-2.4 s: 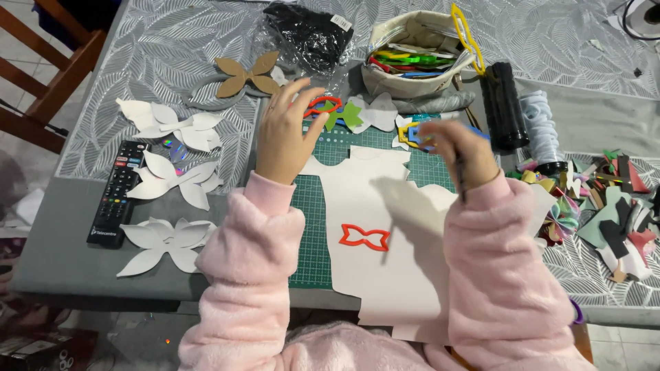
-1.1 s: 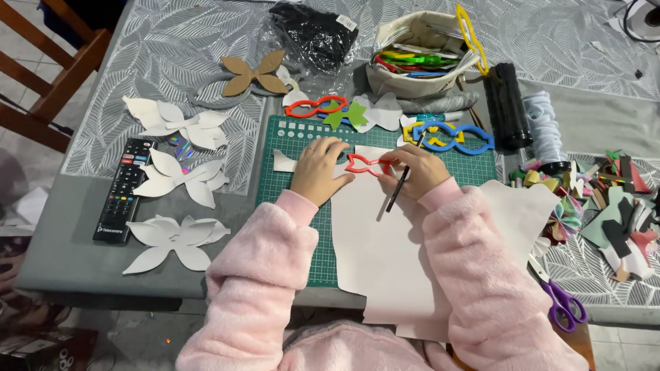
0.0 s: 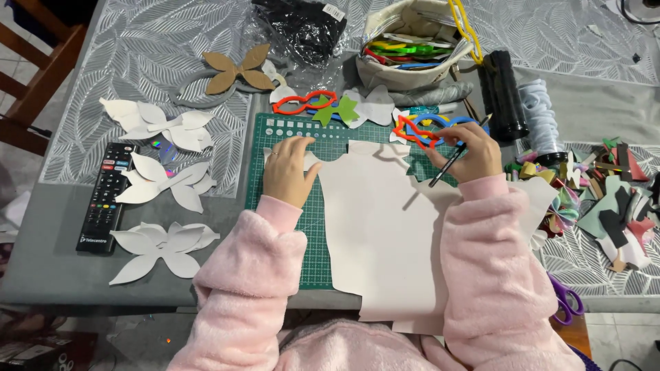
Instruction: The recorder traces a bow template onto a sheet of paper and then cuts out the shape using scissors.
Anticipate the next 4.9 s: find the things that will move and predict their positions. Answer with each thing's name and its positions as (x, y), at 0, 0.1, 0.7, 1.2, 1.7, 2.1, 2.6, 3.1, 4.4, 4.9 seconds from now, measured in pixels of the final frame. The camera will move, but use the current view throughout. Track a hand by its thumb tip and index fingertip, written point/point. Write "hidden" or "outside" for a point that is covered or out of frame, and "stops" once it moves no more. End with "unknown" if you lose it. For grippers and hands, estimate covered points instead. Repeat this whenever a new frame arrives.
small red bow template with notched ends: (417, 133) (402, 142) (344, 170) (337, 167) stops
black pencil: (456, 155) (444, 162) (383, 176) (377, 172) (375, 166) (373, 165) stops
left hand: (319, 166)/(310, 139) (315, 164)/(307, 140) (331, 185)/(325, 162) (330, 184)/(321, 159) (333, 189)/(321, 165) (329, 183)/(319, 164) (328, 181)/(316, 165) (327, 180)/(313, 164) (330, 190)/(316, 168) (330, 192)/(316, 167)
right hand: (428, 152)/(440, 134) (418, 155)/(428, 139) (361, 177)/(361, 158) (357, 172)/(351, 153) (355, 172)/(346, 154) stops

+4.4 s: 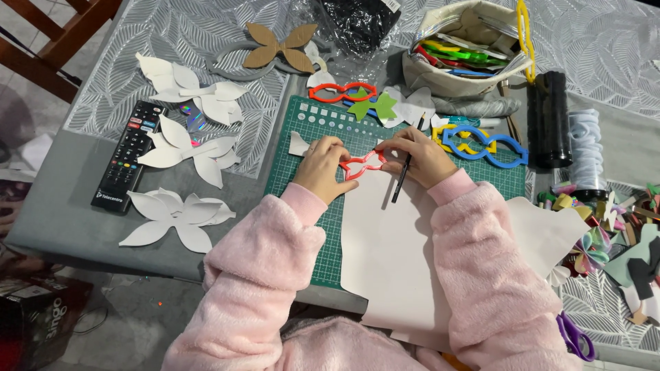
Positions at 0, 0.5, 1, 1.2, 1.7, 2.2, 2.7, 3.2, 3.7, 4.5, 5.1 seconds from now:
left hand: (355, 186)/(345, 161) (355, 187)/(346, 160) (353, 193)/(346, 156) (353, 192)/(345, 156) (350, 183)/(343, 161) (350, 178)/(343, 160) (353, 180)/(343, 161) (352, 178)/(343, 161) (356, 177)/(350, 160) (353, 217)/(349, 173) (346, 183)/(337, 163)

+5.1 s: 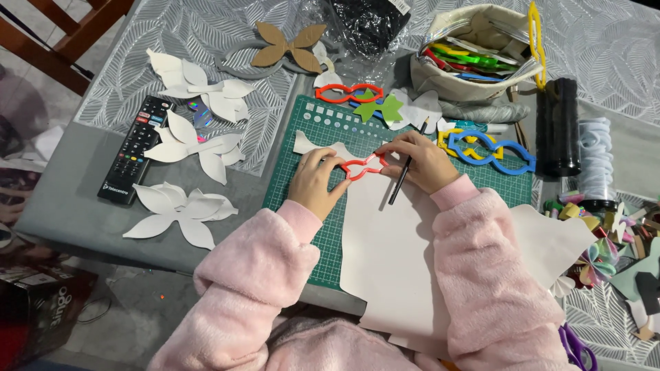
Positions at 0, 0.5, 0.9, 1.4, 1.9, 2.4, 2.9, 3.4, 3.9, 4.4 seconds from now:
black pencil: (406, 166) (405, 166) (406, 166) (405, 165) (425, 156) (404, 148) (401, 150) (398, 154) (405, 157) (415, 149)
right hand: (382, 173)/(379, 153) (381, 174)/(379, 154) (382, 174)/(379, 153) (380, 175)/(378, 154) (396, 154)/(391, 141) (374, 156)/(388, 151) (369, 158)/(382, 155) (362, 162)/(376, 158) (372, 162)/(384, 158) (379, 157)/(393, 153)

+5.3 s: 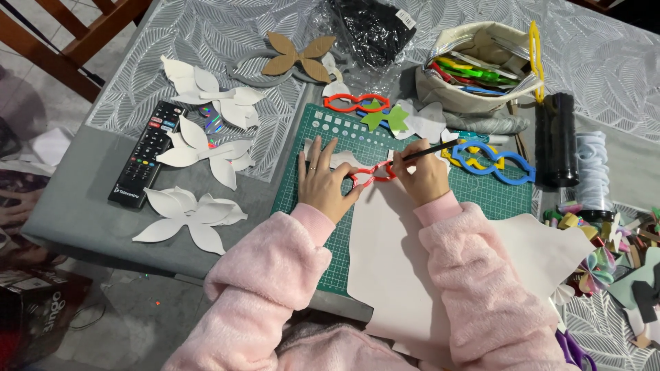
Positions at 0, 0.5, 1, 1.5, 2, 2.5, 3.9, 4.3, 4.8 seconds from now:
small red bow template with notched ends: (372, 173) (373, 172) (372, 172) (370, 172) (368, 174) (368, 173) (358, 138) (429, 164) (415, 174)
black pencil: (426, 151) (423, 158) (424, 154) (411, 154) (400, 158) (401, 157) (519, 153) (493, 199) (450, 193)
left hand: (361, 188)/(351, 179) (360, 187)/(350, 179) (360, 187)/(350, 177) (359, 187)/(349, 177) (356, 187)/(350, 176) (355, 188)/(349, 176) (346, 157)/(332, 141) (412, 174)/(408, 148) (399, 182)/(401, 160)
right hand: (395, 154)/(411, 152) (394, 162)/(406, 159) (395, 163)/(408, 159) (382, 164)/(394, 159) (373, 167)/(385, 162) (368, 169)/(379, 165) (519, 130)/(517, 126) (463, 180)/(470, 145) (426, 189)/(432, 168)

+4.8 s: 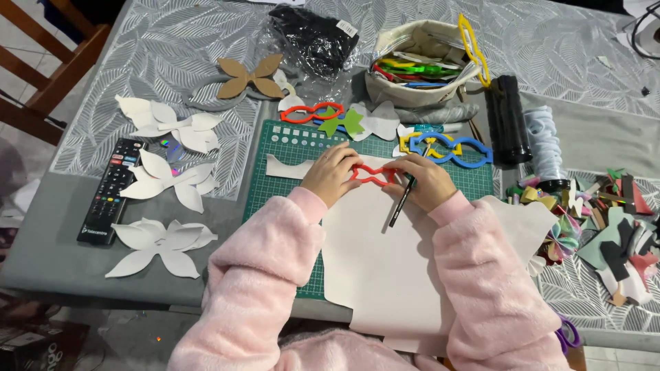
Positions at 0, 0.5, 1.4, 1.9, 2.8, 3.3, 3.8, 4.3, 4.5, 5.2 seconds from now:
left hand: (360, 185)/(359, 164) (362, 199)/(356, 155) (356, 180)/(355, 159) (359, 199)/(356, 153) (356, 177)/(355, 159) (356, 176)/(355, 159) (354, 182)/(355, 162) (356, 184)/(355, 160) (356, 181)/(356, 161) (359, 180)/(358, 165)

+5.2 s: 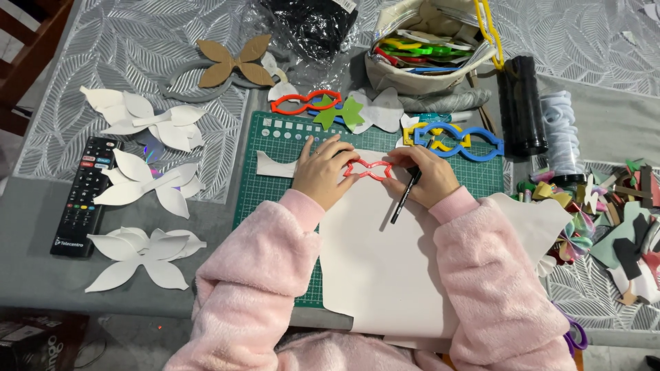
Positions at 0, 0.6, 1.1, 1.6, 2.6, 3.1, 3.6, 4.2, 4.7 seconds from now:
black pencil: (409, 187) (410, 184) (411, 185) (412, 186) (406, 148) (400, 154) (406, 161) (428, 146) (422, 149)
right hand: (385, 181)/(393, 154) (385, 181)/(391, 155) (386, 181)/(390, 161) (386, 184)/(390, 162) (372, 152)/(386, 150) (366, 156)/(381, 151) (372, 161)/(387, 160) (394, 152)/(408, 150) (412, 140)/(416, 135)

